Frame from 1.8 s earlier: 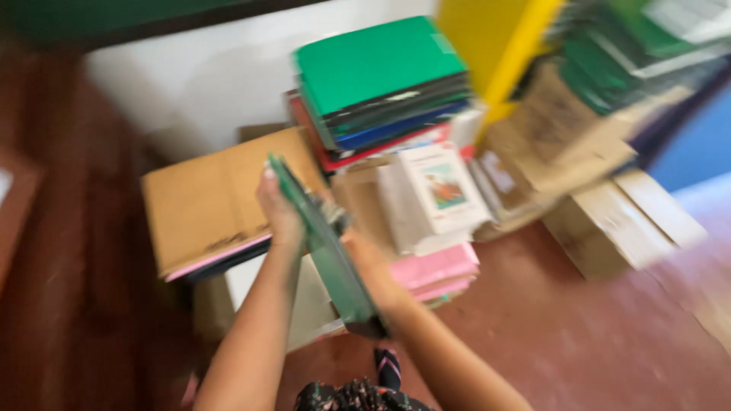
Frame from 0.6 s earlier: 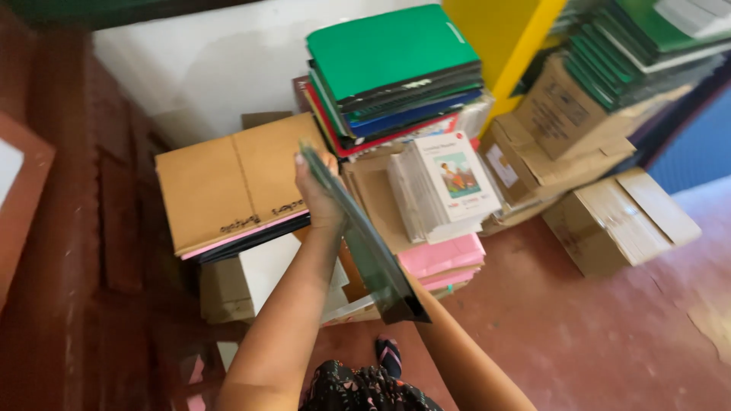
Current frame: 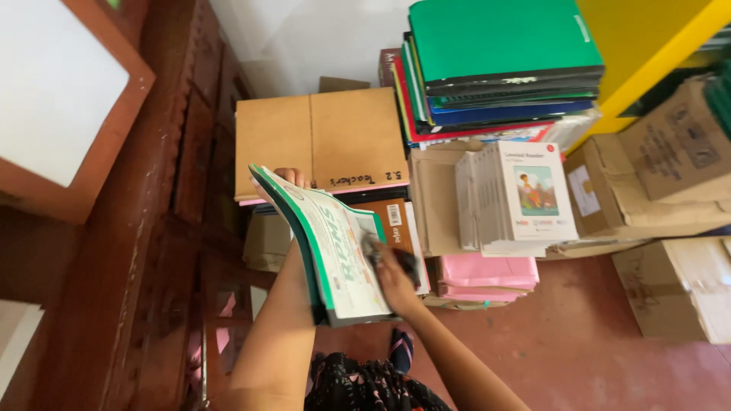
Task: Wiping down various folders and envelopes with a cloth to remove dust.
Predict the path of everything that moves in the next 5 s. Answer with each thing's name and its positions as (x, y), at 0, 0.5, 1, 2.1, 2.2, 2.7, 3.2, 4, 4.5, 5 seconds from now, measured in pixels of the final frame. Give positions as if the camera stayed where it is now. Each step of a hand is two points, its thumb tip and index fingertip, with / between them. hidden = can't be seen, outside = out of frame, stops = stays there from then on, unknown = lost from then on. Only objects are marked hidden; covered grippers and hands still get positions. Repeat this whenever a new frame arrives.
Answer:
green folder with black spine: (331, 249) (331, 263) (405, 230) (362, 200) (365, 219) (374, 264) (360, 266) (356, 269) (370, 265) (348, 264)
dark plaid cloth: (391, 260) (330, 196) (439, 306) (408, 271) (397, 282) (396, 332) (438, 290) (419, 235) (332, 242) (409, 253)
left hand: (272, 173)/(288, 191) (261, 176)/(291, 187) (336, 137)/(341, 162) (238, 251)/(289, 237) (242, 257)/(288, 244) (301, 260)/(308, 264) (297, 246)/(297, 258) (288, 241)/(285, 260) (273, 231)/(291, 251) (291, 250)/(289, 258)
right hand: (375, 267)/(369, 244) (345, 217)/(336, 202) (442, 314)/(443, 272) (416, 237)/(416, 228) (409, 250)/(408, 241) (400, 291)/(405, 288) (426, 304)/(434, 298) (394, 248)/(399, 222) (308, 262)/(306, 236) (391, 265)/(389, 242)

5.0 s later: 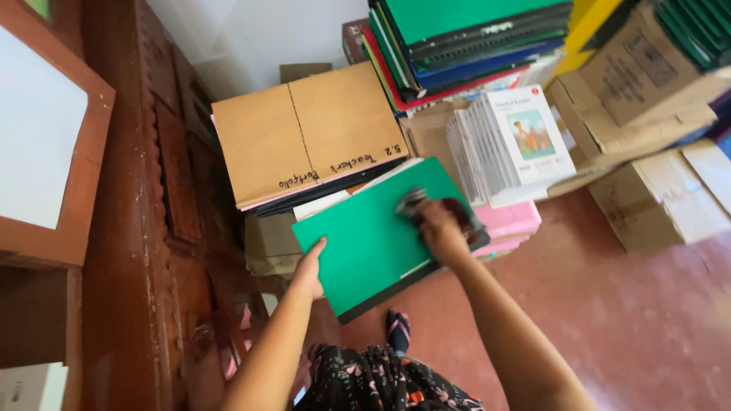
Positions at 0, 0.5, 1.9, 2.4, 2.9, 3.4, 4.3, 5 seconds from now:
green folder with black spine: (383, 237) (387, 227) (395, 227) (389, 238) (386, 237) (390, 236) (387, 237) (384, 239)
dark plaid cloth: (439, 215) (356, 283) (361, 254) (403, 203) (463, 205) (467, 203) (459, 218) (430, 229)
left hand: (327, 234)/(320, 246) (322, 235)/(331, 245) (307, 229)/(326, 241) (335, 225)/(321, 244) (329, 226)/(319, 244) (330, 233)/(328, 248) stops
right hand: (423, 231)/(417, 208) (337, 301)/(327, 275) (341, 276)/(334, 249) (377, 226)/(372, 198) (436, 213)/(445, 189) (466, 213)/(474, 200) (437, 226)/(434, 202) (427, 218)/(439, 196)

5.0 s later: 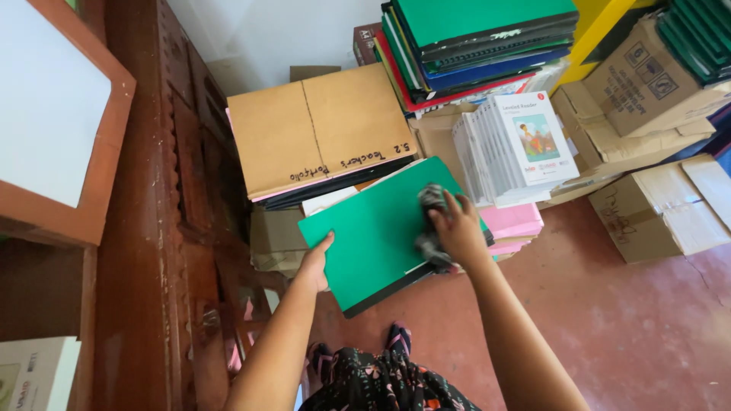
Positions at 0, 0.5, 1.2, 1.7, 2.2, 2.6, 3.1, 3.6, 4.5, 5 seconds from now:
green folder with black spine: (388, 235) (395, 223) (397, 220) (388, 235) (387, 239) (408, 239) (427, 217) (378, 187) (318, 118) (315, 116)
dark plaid cloth: (434, 226) (333, 241) (357, 208) (425, 221) (473, 264) (474, 275) (511, 264) (488, 223) (418, 151) (413, 147)
left hand: (334, 228)/(327, 238) (320, 225)/(331, 236) (316, 200)/(330, 228) (337, 222)/(326, 240) (331, 217)/(337, 227) (370, 202)/(365, 210) (394, 171)/(360, 187) (289, 188)/(286, 183) (274, 143)/(242, 127) (287, 143)/(269, 106)
right hand: (431, 215)/(443, 195) (335, 271)/(327, 244) (356, 226)/(350, 199) (419, 245)/(418, 220) (478, 257)/(484, 244) (479, 248)/(479, 250) (505, 237)/(501, 238) (475, 204)/(475, 201) (403, 137)/(413, 131) (404, 151)/(417, 136)

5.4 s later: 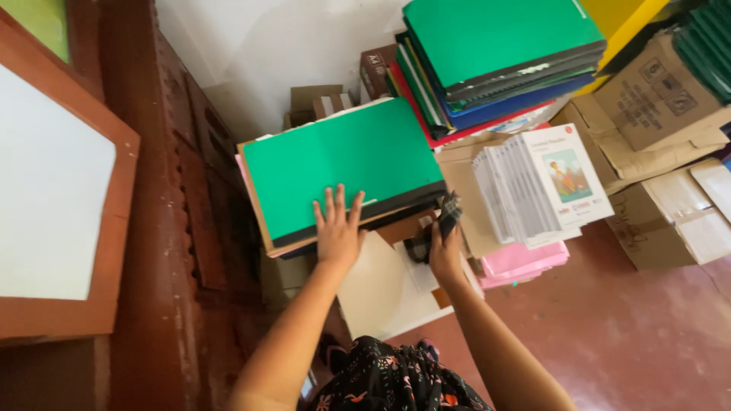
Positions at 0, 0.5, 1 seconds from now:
green folder with black spine: (343, 171) (365, 168) (365, 168)
dark plaid cloth: (441, 223) (476, 263) (483, 283)
left hand: (363, 234)/(362, 193) (433, 262)/(434, 223) (460, 283)/(445, 246)
right hand: (433, 221)/(438, 215) (480, 252)/(472, 254) (477, 273)/(475, 268)

